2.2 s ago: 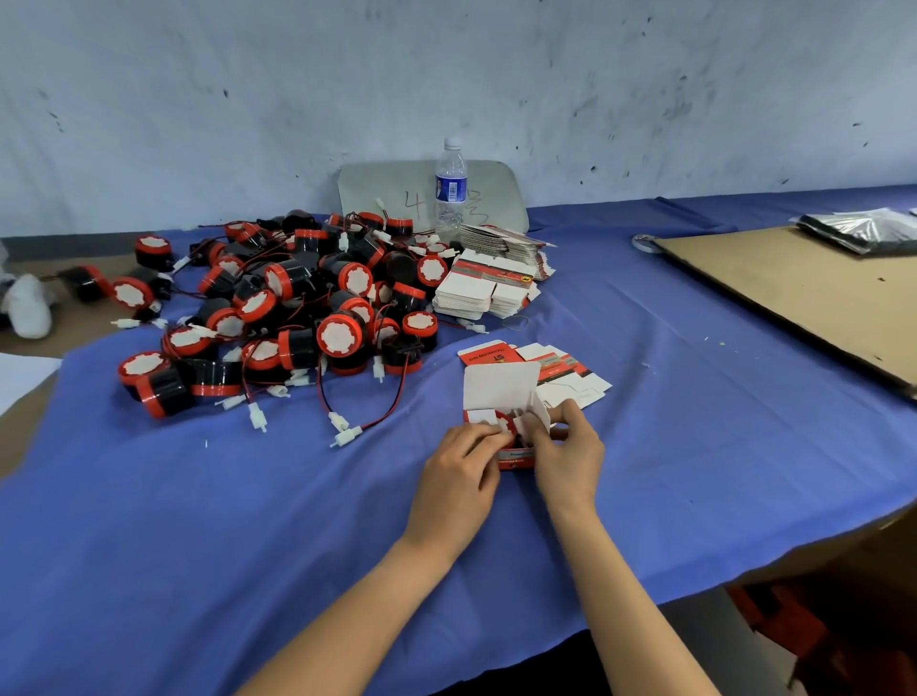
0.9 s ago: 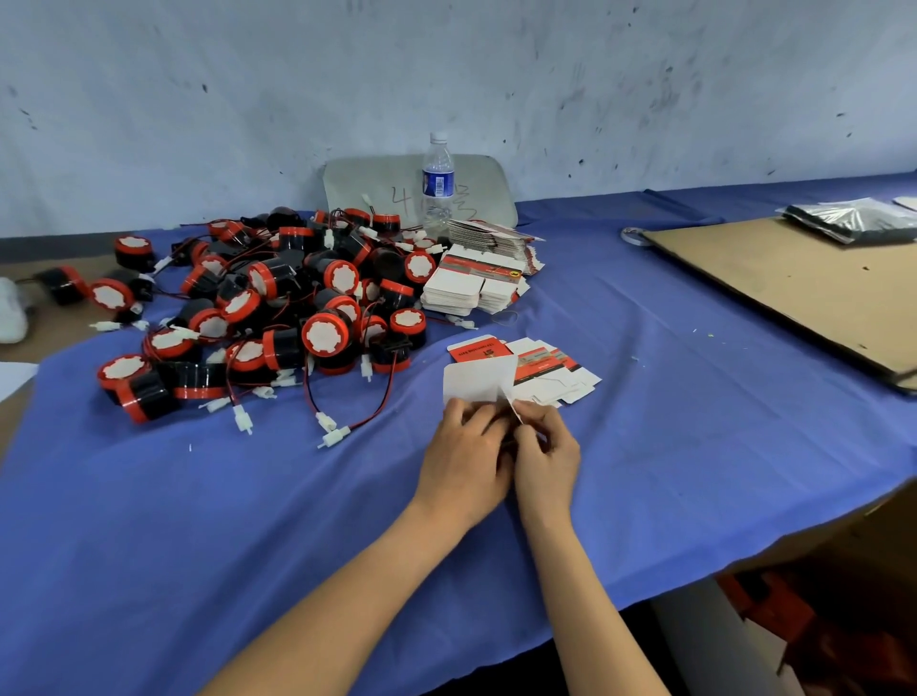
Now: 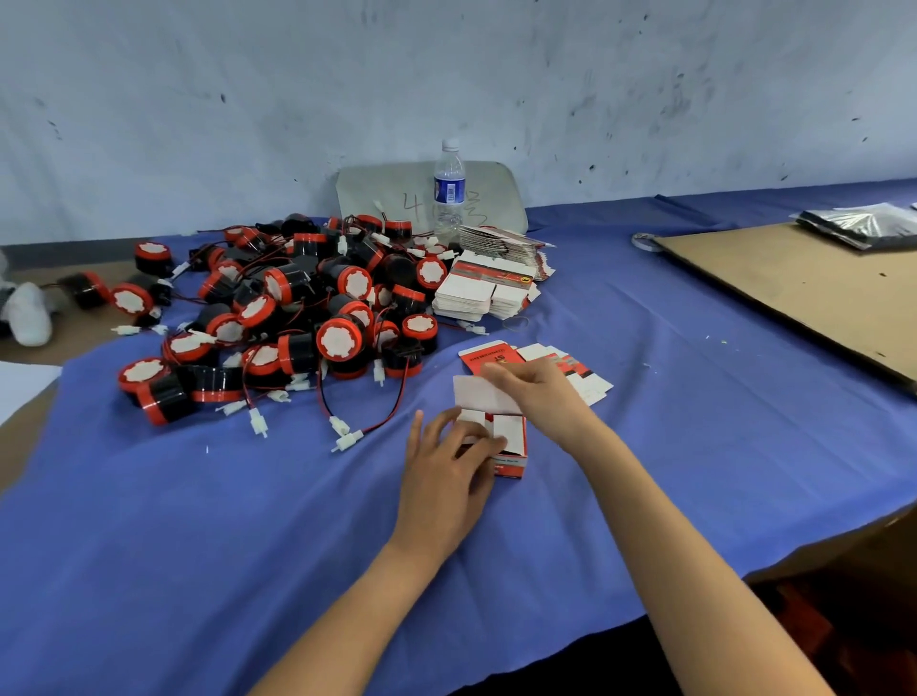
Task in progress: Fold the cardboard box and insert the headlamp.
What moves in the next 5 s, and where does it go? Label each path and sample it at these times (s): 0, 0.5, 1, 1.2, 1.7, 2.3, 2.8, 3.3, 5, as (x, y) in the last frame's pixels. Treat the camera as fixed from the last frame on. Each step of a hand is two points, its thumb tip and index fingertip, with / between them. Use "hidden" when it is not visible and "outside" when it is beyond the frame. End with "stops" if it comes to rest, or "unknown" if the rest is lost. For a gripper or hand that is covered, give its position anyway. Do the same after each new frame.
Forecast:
red and white cardboard box: (496, 438) (481, 443) (475, 441) (474, 440) (470, 437) (472, 437) (473, 438) (474, 439) (502, 440)
left hand: (483, 460)/(497, 445) (468, 449)/(476, 443) (449, 439)/(453, 425) (445, 437)/(452, 425) (450, 431)/(437, 389) (453, 434)/(467, 404) (441, 435)/(459, 410) (439, 437)/(453, 411) (488, 390)/(503, 383)
right hand: (483, 359)/(498, 402) (473, 422)/(464, 404) (472, 439)/(466, 417) (471, 436)/(465, 417) (475, 439)/(467, 417) (485, 442)/(464, 416) (503, 460)/(471, 412) (497, 454)/(464, 416) (474, 447)/(493, 393)

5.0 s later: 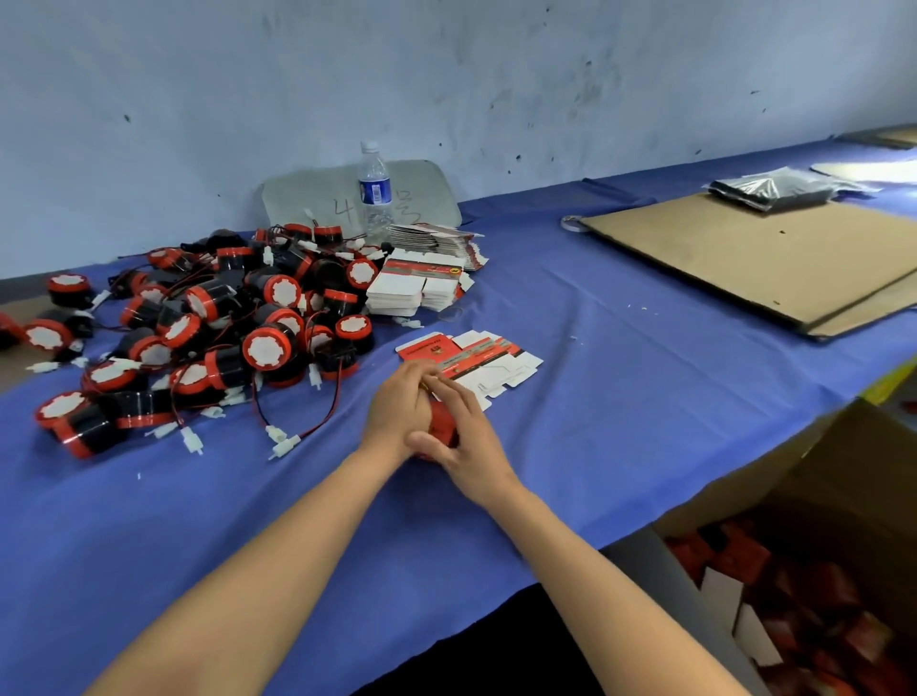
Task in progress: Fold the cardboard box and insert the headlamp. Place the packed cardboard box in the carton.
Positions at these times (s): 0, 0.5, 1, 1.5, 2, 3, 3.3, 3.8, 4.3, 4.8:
red and white cardboard box: (437, 423) (666, 394) hidden hidden hidden hidden hidden hidden hidden hidden
red and white cardboard box: (473, 360) (473, 360) (475, 365) (417, 350) (385, 408) (385, 398) (378, 403) (357, 398) (390, 406) (398, 420)
left hand: (419, 378)/(435, 370) (483, 403)/(464, 355) (470, 387)/(467, 383) (341, 349)/(350, 353) (333, 413)/(344, 410) (374, 406)/(368, 387) (358, 405)/(367, 389) (368, 409)/(337, 366) (406, 445)/(360, 376) (376, 423)/(370, 385)
right hand: (406, 433)/(423, 380) (675, 398)/(675, 396) (698, 412)/(715, 420) (398, 399)/(485, 316) (369, 472)/(388, 350) (397, 403)/(395, 391) (419, 374)/(409, 371) (423, 381)/(416, 366) (409, 379)/(413, 358) (404, 396)/(398, 374)

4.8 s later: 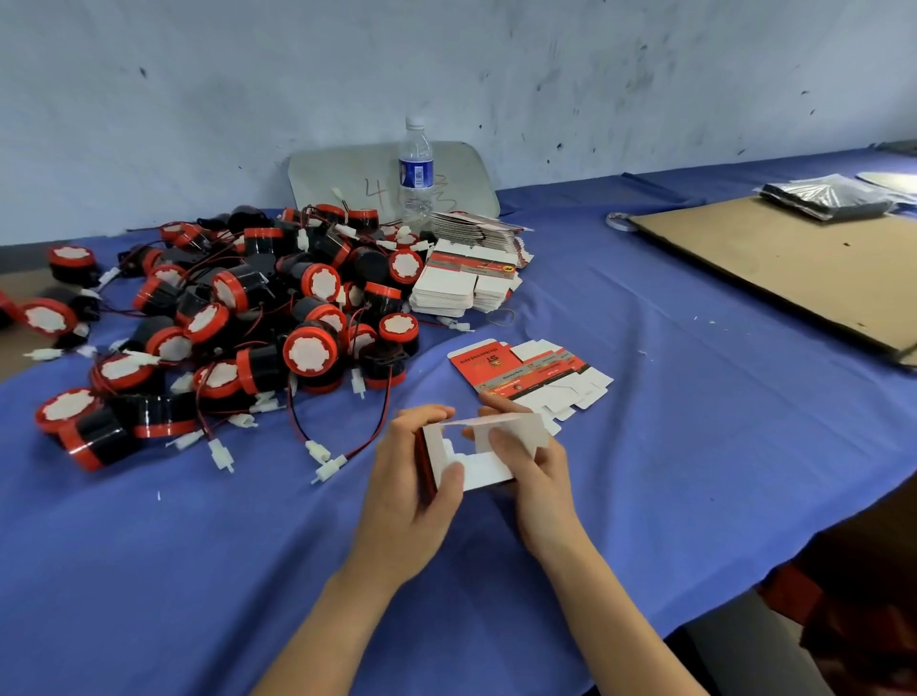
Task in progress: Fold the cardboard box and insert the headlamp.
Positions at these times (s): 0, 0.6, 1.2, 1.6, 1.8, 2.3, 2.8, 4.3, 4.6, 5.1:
red and white cardboard box: (477, 452) (457, 454) (490, 443) (490, 442) (487, 443) (487, 446) (487, 448) (428, 430) (430, 433) (418, 426)
left hand: (455, 457)/(451, 413) (424, 430)/(421, 371) (487, 464)/(475, 399) (476, 456)/(482, 402) (463, 449)/(482, 410) (455, 448)/(481, 420) (469, 453)/(485, 430) (461, 458)/(402, 373) (467, 459)/(396, 375) (458, 463)/(387, 381)
right hand: (488, 426)/(476, 396) (478, 436)/(460, 396) (508, 417)/(486, 426) (509, 410)/(489, 412) (509, 412)/(489, 418) (509, 413)/(490, 429) (490, 424)/(481, 411) (444, 421)/(438, 380) (421, 422)/(414, 388) (414, 409)/(415, 366)

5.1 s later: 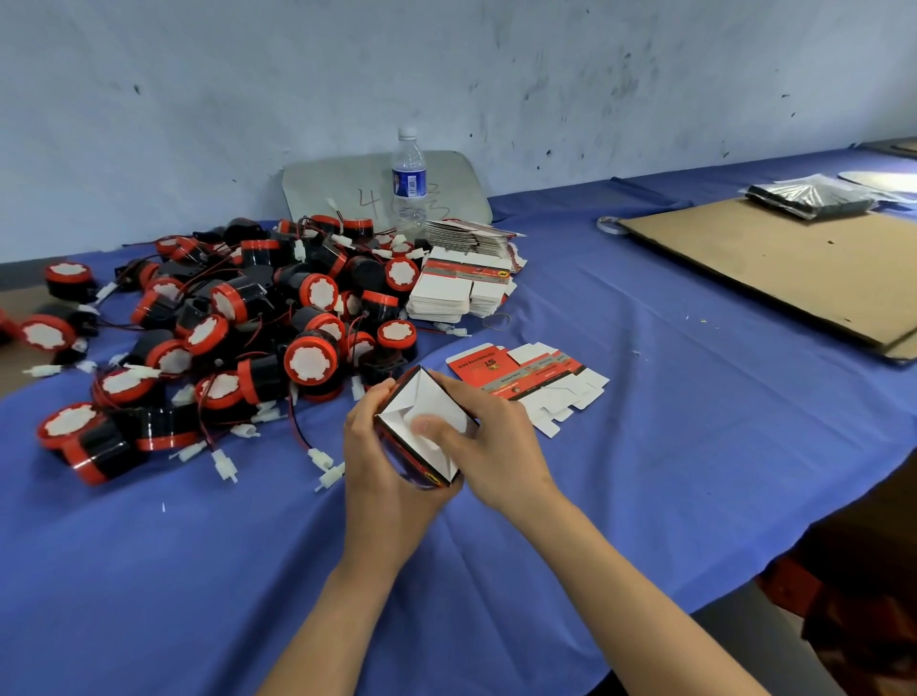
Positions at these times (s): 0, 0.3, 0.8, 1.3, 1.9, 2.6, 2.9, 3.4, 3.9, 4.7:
red and white cardboard box: (423, 428) (417, 425) (412, 423) (436, 438) (439, 446) (474, 406) (456, 426) stops
black and red headlamp: (381, 369) (381, 369) (381, 369) (381, 369) (381, 369) (381, 369) (381, 369) (371, 376) (357, 386) (432, 424)
left hand: (459, 466)/(388, 387) (464, 458)/(390, 382) (462, 458)/(385, 377) (483, 473)/(404, 377) (489, 486)/(414, 385) (444, 452)/(406, 377) (448, 456)/(427, 384) (417, 467)/(405, 447) (411, 416)/(312, 368) (397, 425)/(413, 432)
right hand: (416, 414)/(416, 371) (416, 410)/(422, 352) (431, 415)/(413, 350) (430, 426)/(410, 363) (435, 433)/(402, 380) (471, 436)/(414, 392) (445, 388)/(407, 370) (390, 385)/(385, 392) (417, 366)/(396, 367) (427, 453)/(446, 392)

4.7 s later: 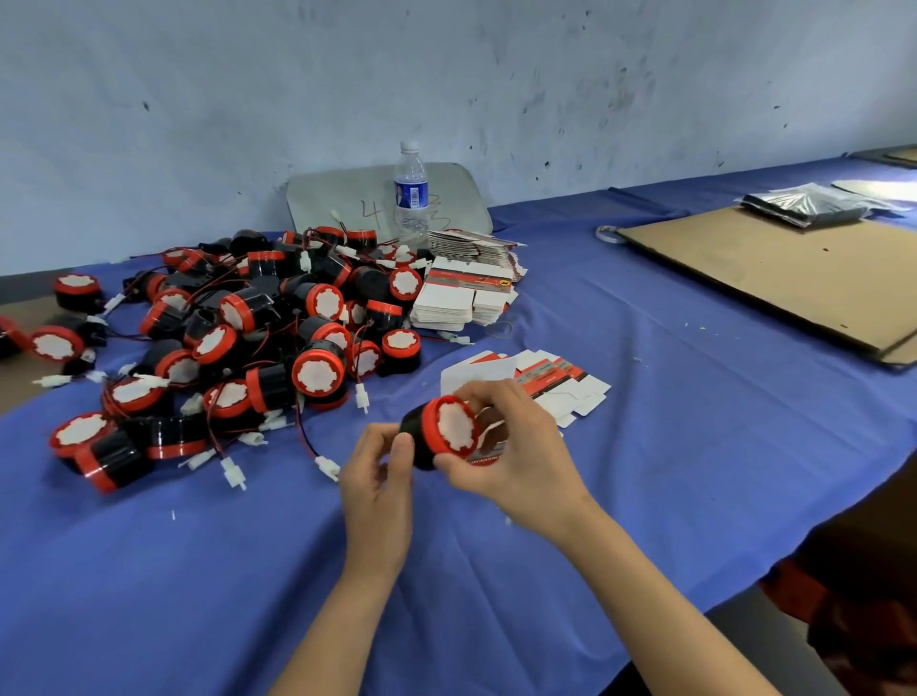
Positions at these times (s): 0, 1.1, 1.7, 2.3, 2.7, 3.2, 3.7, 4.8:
red and white cardboard box: (484, 431) (465, 439) (446, 433) (443, 439) (440, 437) (452, 431) (453, 438) (440, 429)
black and red headlamp: (440, 431) (464, 438) (436, 434) (438, 435) (440, 433) (443, 435) (446, 436) (436, 437)
left hand: (405, 432)/(421, 439) (482, 479)/(457, 413) (438, 458)/(449, 423) (438, 459)/(449, 428) (438, 458)/(449, 433) (467, 476)/(473, 425) (475, 465)/(485, 459) (462, 474)/(442, 408)
right hand: (435, 459)/(453, 399) (477, 445)/(461, 444) (464, 453)/(459, 458) (440, 394)/(458, 382) (476, 452)/(489, 440) (462, 450)/(486, 470) (490, 405)/(487, 406) (442, 456)/(422, 382)

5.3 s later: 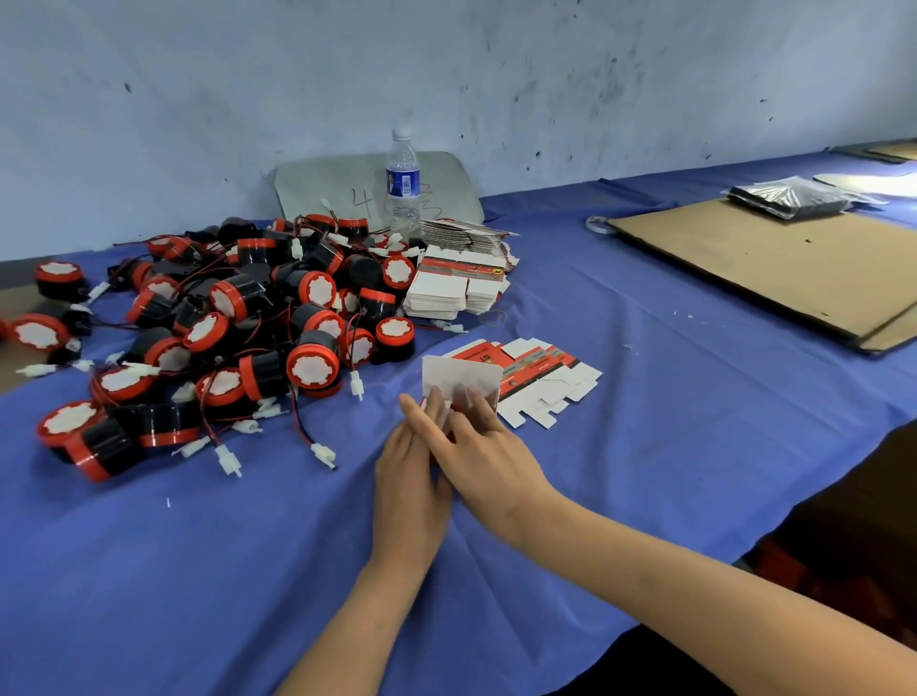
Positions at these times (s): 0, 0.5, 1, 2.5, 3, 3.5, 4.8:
red and white cardboard box: (460, 408) (458, 420) (459, 421) (465, 423) (465, 424) (463, 428) (468, 435)
left hand: (443, 450)/(438, 389) (465, 452)/(474, 428) (464, 449)/(477, 444) (483, 459)/(482, 431) (469, 458)/(470, 440) (464, 453)/(476, 442) (431, 440)/(440, 435)
right hand: (464, 471)/(406, 395) (522, 416)/(520, 396) (463, 423)/(454, 393) (481, 413)/(469, 393) (478, 422)/(467, 387) (464, 415)/(459, 400) (463, 448)/(465, 431)

